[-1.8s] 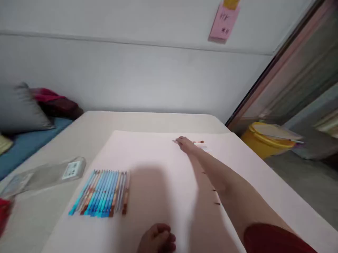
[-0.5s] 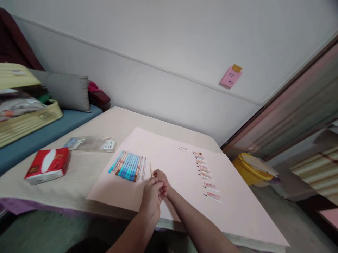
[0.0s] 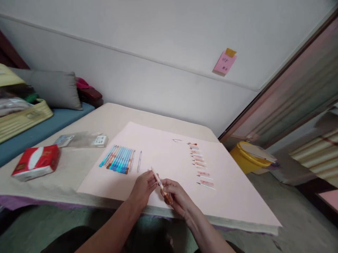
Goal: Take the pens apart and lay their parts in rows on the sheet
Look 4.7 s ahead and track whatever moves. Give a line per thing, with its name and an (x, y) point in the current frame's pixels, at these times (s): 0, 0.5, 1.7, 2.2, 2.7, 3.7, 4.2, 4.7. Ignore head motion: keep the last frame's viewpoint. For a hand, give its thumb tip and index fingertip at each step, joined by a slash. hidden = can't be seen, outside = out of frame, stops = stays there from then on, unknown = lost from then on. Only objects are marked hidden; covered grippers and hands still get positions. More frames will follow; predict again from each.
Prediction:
peach and brown pen: (161, 185) (168, 189) (164, 185) (165, 185) (164, 185) (165, 184) (168, 188) (170, 190)
left hand: (154, 172)/(155, 171) (162, 177)/(163, 175) (162, 176)/(162, 173) (162, 176)/(161, 176) (153, 171)/(151, 174) (159, 177)/(158, 177) (152, 172)/(150, 173) (169, 187)/(170, 187)
right hand: (164, 191)/(161, 186) (167, 186)/(164, 192) (163, 188)/(165, 197) (163, 188)/(167, 196) (166, 187)/(162, 192) (167, 184)/(165, 189) (168, 183)/(167, 189) (168, 176)/(162, 178)

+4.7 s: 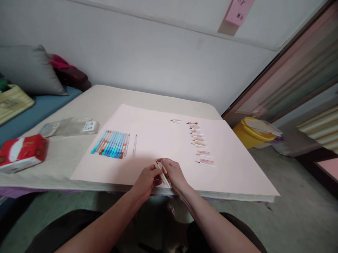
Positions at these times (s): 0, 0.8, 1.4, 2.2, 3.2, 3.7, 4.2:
peach and brown pen: (164, 174) (154, 163) (152, 159) (157, 152) (174, 127) (175, 124) (175, 123)
left hand: (164, 170)/(165, 170) (158, 163)/(157, 164) (156, 161)/(155, 160) (155, 159)/(153, 158) (156, 160)/(155, 160) stops
right hand: (163, 159)/(157, 162) (156, 163)/(150, 161) (152, 161)/(147, 161) (157, 156)/(157, 155) (175, 129)/(174, 128) (178, 125)/(177, 126) (176, 125)/(176, 125)

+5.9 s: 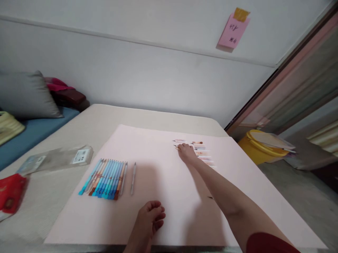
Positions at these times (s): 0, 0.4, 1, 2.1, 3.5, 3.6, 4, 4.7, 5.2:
pale gray pen: (133, 179) (133, 179) (133, 179) (133, 174) (156, 215) (156, 217) (159, 216) (162, 216) (161, 217)
left hand: (162, 207)/(160, 205) (161, 206)/(160, 204) (163, 208)/(160, 206) (146, 202)/(144, 198) (156, 208)/(156, 203) (157, 211)/(158, 197) (158, 213)/(157, 204) stops
right hand: (180, 149)/(179, 147) (190, 148)/(189, 149) (182, 149)/(181, 150) (131, 182)/(132, 175) (159, 225)/(158, 238) (161, 226)/(158, 239) (162, 225)/(162, 238) (166, 227)/(164, 240) (165, 228)/(165, 240)

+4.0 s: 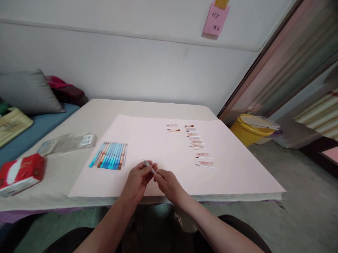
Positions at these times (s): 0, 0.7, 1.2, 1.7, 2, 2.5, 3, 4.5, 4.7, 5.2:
left hand: (152, 166)/(151, 162) (151, 165)/(151, 159) (151, 165)/(151, 161) (150, 164)/(151, 162) (151, 165)/(152, 163) (151, 165)/(152, 162) (152, 165)/(153, 161) (145, 162)/(145, 162) (143, 161)/(142, 161) (139, 159)/(139, 160)
right hand: (156, 174)/(156, 181) (158, 175)/(157, 182) (158, 176)/(158, 183) (158, 175)/(158, 183) (158, 175)/(158, 183) (158, 175)/(158, 182) (159, 174)/(158, 182) (159, 175)/(153, 174) (159, 175)/(153, 175) (160, 176)/(154, 177)

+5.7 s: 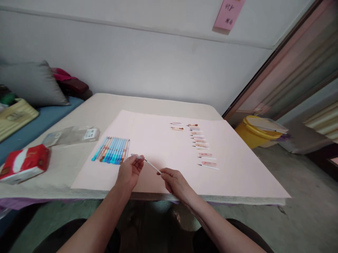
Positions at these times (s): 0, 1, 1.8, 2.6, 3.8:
pale gray pen: (152, 165) (157, 167) (157, 170) (164, 177) (171, 141)
left hand: (138, 156)/(137, 156) (155, 166)/(155, 164) (154, 165)/(153, 168) (162, 172)/(163, 174) (159, 165)/(158, 165)
right hand: (162, 174)/(157, 176) (162, 173)/(159, 178) (163, 176)/(162, 182) (162, 172)/(159, 168) (174, 143)/(171, 142)

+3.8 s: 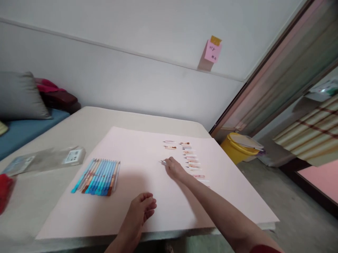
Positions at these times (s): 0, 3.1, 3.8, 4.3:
pale gray pen: (165, 163) (171, 152) stops
pale gray pen: (117, 176) (135, 184) (155, 208) (153, 200)
left hand: (154, 197)/(152, 195) (137, 197)/(138, 193) (150, 194)/(152, 192) (150, 197)/(150, 191)
right hand: (168, 165)/(165, 164) (140, 199)/(141, 197) (155, 205)/(153, 218) (155, 204)/(153, 216)

